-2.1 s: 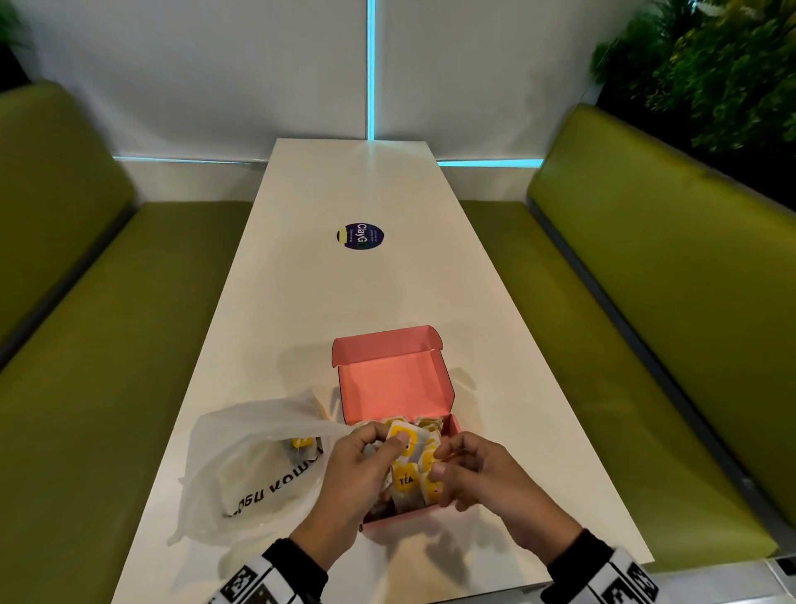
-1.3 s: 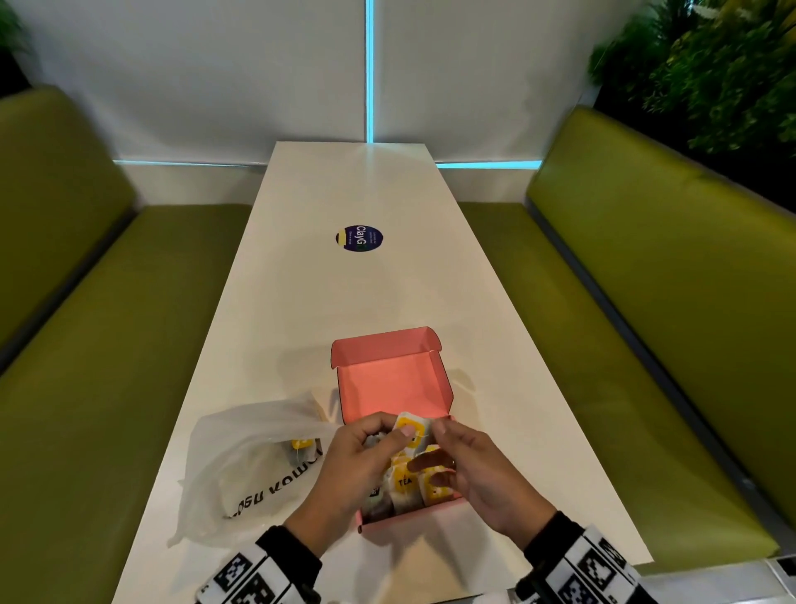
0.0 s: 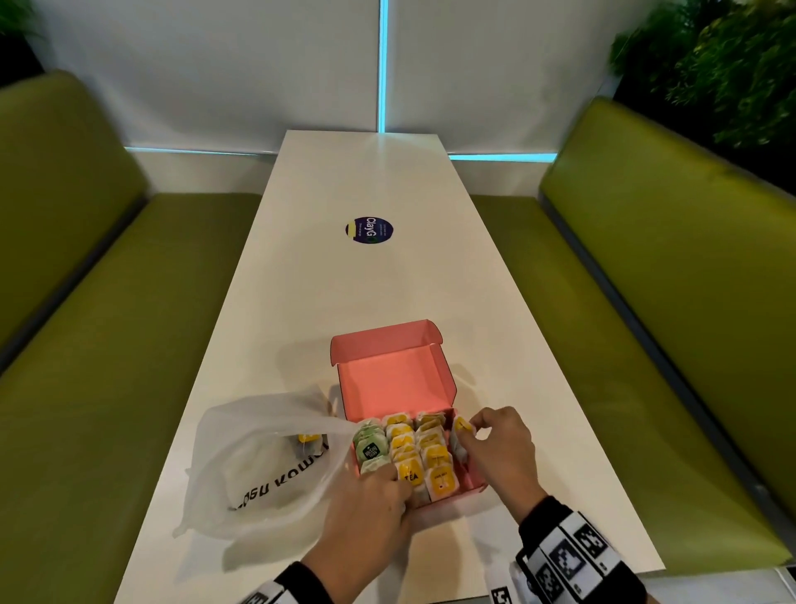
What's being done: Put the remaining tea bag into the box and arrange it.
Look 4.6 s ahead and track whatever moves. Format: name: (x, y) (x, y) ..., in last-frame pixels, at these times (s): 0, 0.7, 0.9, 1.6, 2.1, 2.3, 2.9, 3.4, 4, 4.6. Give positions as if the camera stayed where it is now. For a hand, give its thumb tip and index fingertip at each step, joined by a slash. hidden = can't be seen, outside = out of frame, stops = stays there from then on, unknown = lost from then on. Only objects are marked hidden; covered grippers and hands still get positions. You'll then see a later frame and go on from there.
yellow-tagged tea bag: hidden hidden (384, 464) (416, 444) (410, 455) (418, 456) (425, 450) (446, 467) (467, 422) (462, 419)
left hand: (410, 537)/(392, 550) (421, 476)/(417, 472) (387, 435)/(395, 432) (405, 468)/(403, 442) (404, 451)/(402, 449) (403, 453)/(398, 450) (410, 456)/(379, 449) (417, 471)/(386, 469) (446, 409)/(443, 400) (433, 410)/(426, 407)
right hand: (461, 425)/(468, 431) (460, 419)/(473, 408) (411, 451)/(421, 433) (423, 445)/(422, 423) (413, 450)/(419, 446) (413, 465)/(422, 454) (436, 465)/(438, 451) (436, 470)/(446, 463) (458, 422)/(468, 420) (454, 414)/(467, 416)

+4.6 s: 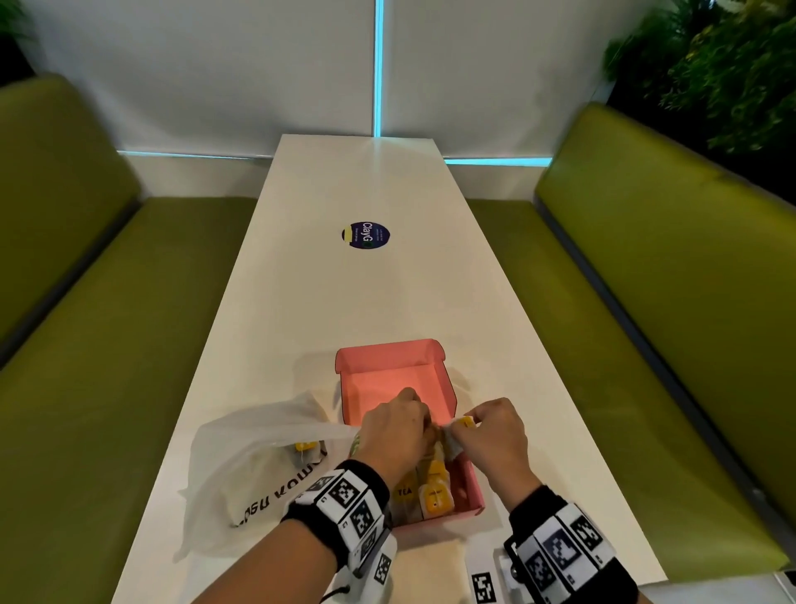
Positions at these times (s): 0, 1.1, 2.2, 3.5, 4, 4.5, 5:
yellow-tagged tea bag: hidden hidden hidden hidden (420, 436) (435, 433) (441, 431)
left hand: (432, 420)/(425, 416) (442, 432)/(449, 424) (431, 421)/(441, 422) (444, 422)/(454, 390) (401, 374)/(432, 376) (428, 433)/(423, 399) (441, 428)/(436, 398)
right hand: (453, 424)/(467, 426) (470, 425)/(468, 422) (451, 438)/(460, 430) (442, 441)/(454, 405) (415, 432)/(420, 427) (449, 442)/(444, 423) (448, 445)/(448, 439)

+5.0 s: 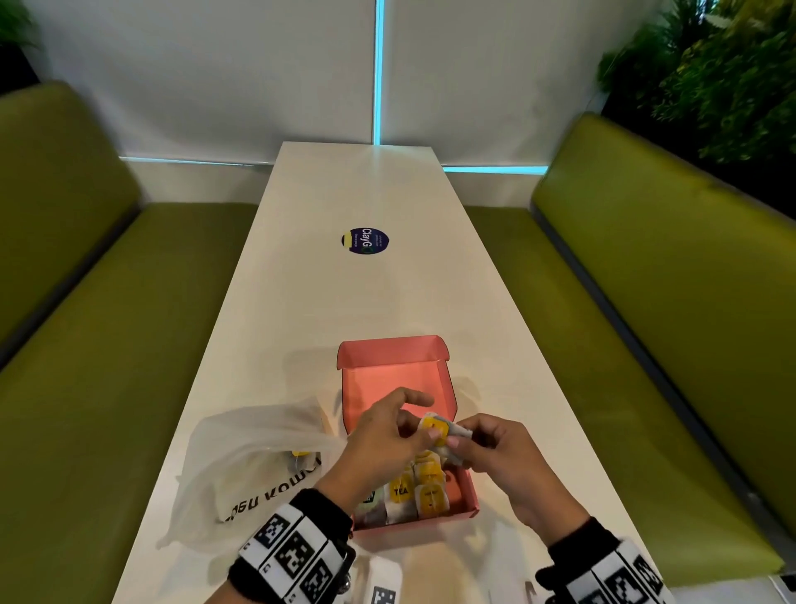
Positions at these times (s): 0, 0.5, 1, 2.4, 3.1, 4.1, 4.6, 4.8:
white plastic bag: (249, 477) (249, 477) (249, 477) (252, 475) (252, 458) (259, 460) (239, 494) (239, 494)
yellow-tagged tea bag: (440, 431) (447, 448) (467, 474) (460, 481) stops
bunch of tea bags: (301, 458) (301, 458) (301, 458) (291, 432) hidden (357, 415) (382, 439) (368, 465)
left hand: (440, 428)/(435, 399) (447, 451)/(450, 425) (430, 493)/(434, 479) (203, 474)/(197, 435) (197, 480)/(226, 401) (220, 506)/(215, 436) (290, 449)/(306, 419) (351, 410)/(373, 385)
right hand: (447, 445)/(447, 439) (445, 462)/(446, 458) (465, 476)/(470, 481) (294, 455)/(276, 441) (255, 468)/(247, 432) (356, 437)/(351, 414) (378, 480)/(384, 436) (373, 485)/(368, 443)

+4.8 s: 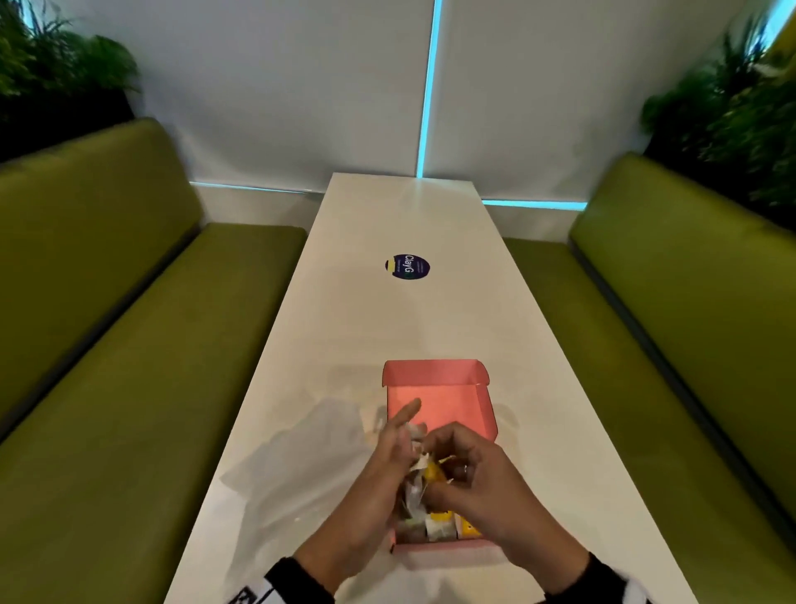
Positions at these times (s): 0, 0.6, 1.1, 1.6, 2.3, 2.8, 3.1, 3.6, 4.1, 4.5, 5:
bunch of tea bags: (419, 475) (427, 478) (413, 475) (460, 520) hidden hidden hidden (483, 491) (487, 485) (488, 484) (478, 492)
yellow-tagged tea bag: hidden (440, 492) (515, 473) (508, 494) (502, 492) (494, 487) (492, 484) (498, 498) (503, 493) stops
left hand: (409, 420)/(426, 399) (435, 450)/(451, 454) (449, 509)/(432, 490) (464, 516)/(475, 484) (457, 477)/(466, 471) (454, 479)/(468, 471) (454, 479)/(468, 473) (475, 489)/(482, 468) (494, 483)/(475, 479) (494, 476)/(468, 462) (506, 470)/(476, 495)
right hand: (423, 494)/(419, 454) (439, 492)/(459, 490) (522, 474)/(515, 455) (517, 495)/(511, 483) (493, 485)/(483, 468) (489, 500)/(507, 450) (484, 480)/(506, 460) (513, 499)/(514, 493) (510, 485)/(516, 496) (509, 487)/(515, 498) (498, 489)/(500, 495)

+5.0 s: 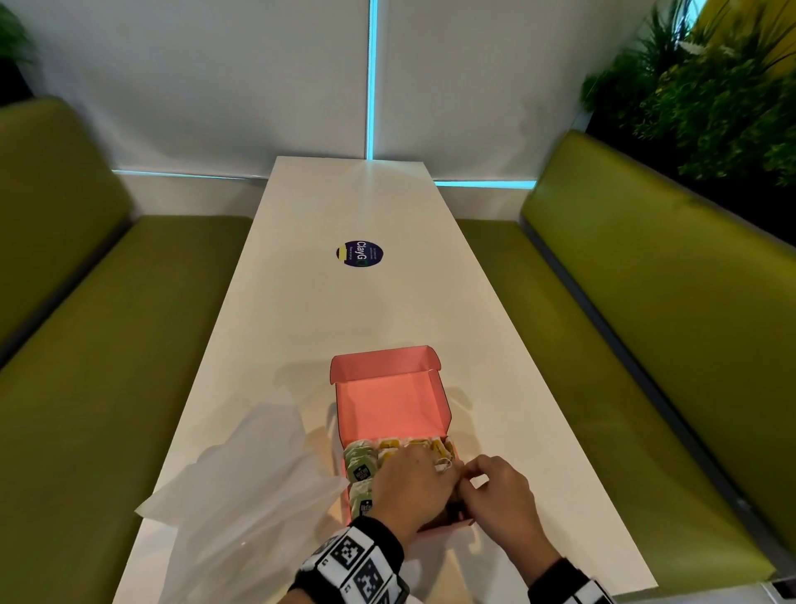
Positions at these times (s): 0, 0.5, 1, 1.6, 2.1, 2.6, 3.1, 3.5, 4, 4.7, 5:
bunch of tea bags: (435, 482) (422, 495) (399, 482) (388, 468) (388, 460) (365, 448) (381, 427) (351, 421) (322, 401) (302, 378) (273, 368)
green-tagged tea bag: hidden hidden (414, 495) (440, 463) (457, 453) (457, 440) (428, 429) (399, 418) (370, 402) (352, 376) (325, 366)
left hand: (461, 456)/(433, 484) (427, 425)/(445, 487) (384, 425)/(429, 464) (425, 454)/(422, 462) (423, 453)/(429, 454) (399, 425)/(409, 461) (424, 412)/(427, 429) (388, 404)/(391, 427) (353, 379)/(356, 397) (334, 349)/(342, 359) (309, 341)/(316, 357)
right hand: (455, 476)/(457, 482) (453, 474)/(468, 461) (414, 504)/(416, 491) (439, 454)/(439, 457) (452, 445)/(453, 446) (455, 426)/(460, 430) (446, 437)/(456, 425) (424, 455)/(426, 458) (511, 488)/(474, 456) (515, 474)/(488, 462) (595, 466)/(537, 441)

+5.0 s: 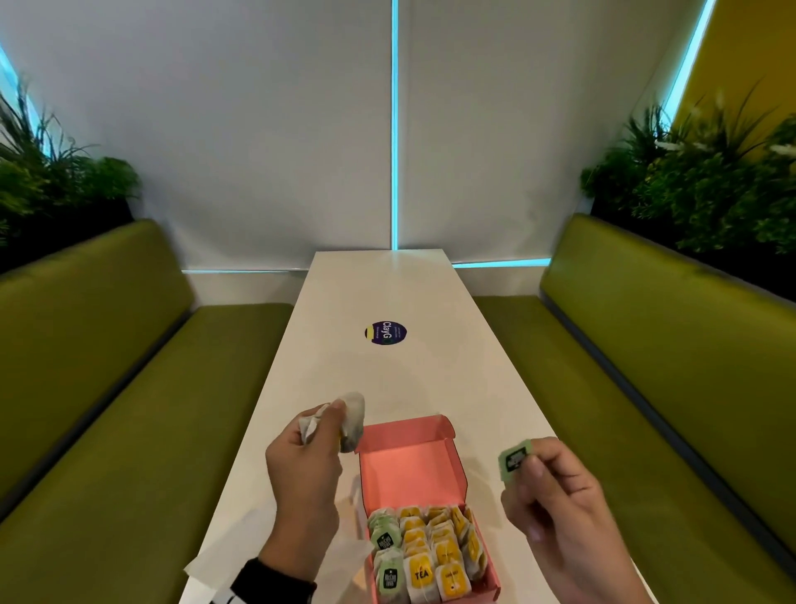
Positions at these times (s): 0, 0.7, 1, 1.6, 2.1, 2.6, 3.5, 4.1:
bunch of tea bags: (312, 427) (325, 415) (331, 417) (331, 429) (329, 441) (365, 480) (362, 471) (359, 469)
green-tagged tea bag: (351, 421) (367, 409) (379, 413) (381, 430) (380, 439) (415, 510) (407, 499) (404, 488)
left hand: (340, 406)/(344, 418) (351, 391)/(353, 398) (362, 394)/(366, 406) (364, 407)/(369, 420) (359, 414)/(366, 432) (408, 476)/(400, 497) (398, 464)/(396, 485) (404, 459)/(400, 469)
right hand: (536, 483)/(513, 479) (550, 478)/(485, 460) (466, 461)/(469, 459) (406, 497)/(397, 509) (414, 521)/(391, 558) (405, 486)/(412, 513) (404, 470)/(401, 469) (408, 482)/(393, 456)

